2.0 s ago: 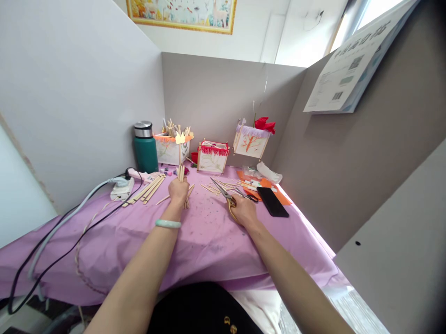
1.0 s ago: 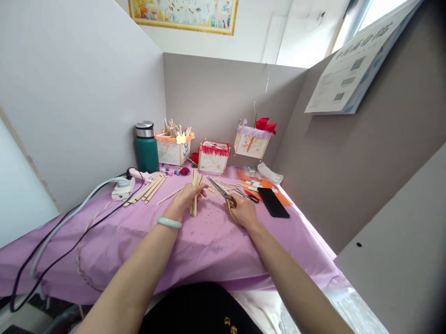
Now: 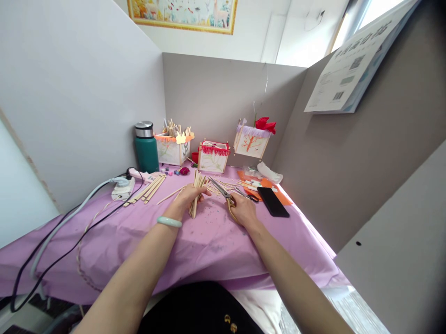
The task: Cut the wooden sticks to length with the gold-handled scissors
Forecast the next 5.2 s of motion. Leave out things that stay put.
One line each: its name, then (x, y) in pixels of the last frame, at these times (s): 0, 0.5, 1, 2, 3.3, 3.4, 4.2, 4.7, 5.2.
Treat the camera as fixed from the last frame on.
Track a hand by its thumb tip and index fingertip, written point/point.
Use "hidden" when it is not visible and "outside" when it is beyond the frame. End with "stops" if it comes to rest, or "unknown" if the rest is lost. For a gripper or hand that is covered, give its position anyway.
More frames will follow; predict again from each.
bundle of wooden sticks: (197, 194) (197, 194) (197, 194) (197, 194) (197, 194) (197, 194) (188, 191) (190, 189) (195, 191)
left hand: (208, 189)/(209, 186) (209, 191)/(210, 195) (209, 191)/(208, 195) (211, 186)/(211, 187) (209, 190)/(209, 196) (209, 190)/(209, 197) (192, 187)/(193, 185) (197, 179)/(196, 178) (208, 180)/(208, 180)

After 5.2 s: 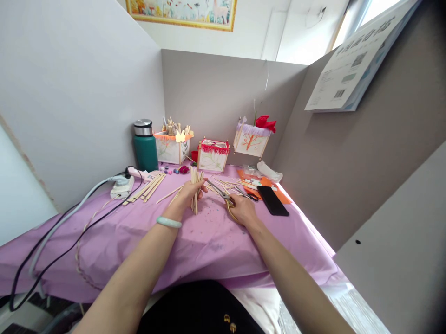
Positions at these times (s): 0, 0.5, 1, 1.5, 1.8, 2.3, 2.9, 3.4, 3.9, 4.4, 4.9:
left hand: (208, 179)/(208, 179) (207, 180)/(207, 179) (209, 180)/(208, 179) (211, 184)/(211, 190) (213, 184)/(212, 192) (206, 182)/(207, 185) (209, 181)/(209, 183) (206, 184)/(204, 176) stops

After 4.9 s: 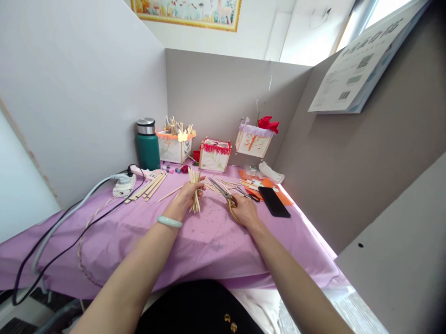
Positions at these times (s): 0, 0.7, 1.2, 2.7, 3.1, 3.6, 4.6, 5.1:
left hand: (206, 185)/(206, 178) (206, 186)/(207, 180) (208, 186)/(209, 180) (205, 176)/(206, 178) (206, 179)/(206, 182) (209, 182)/(204, 187) stops

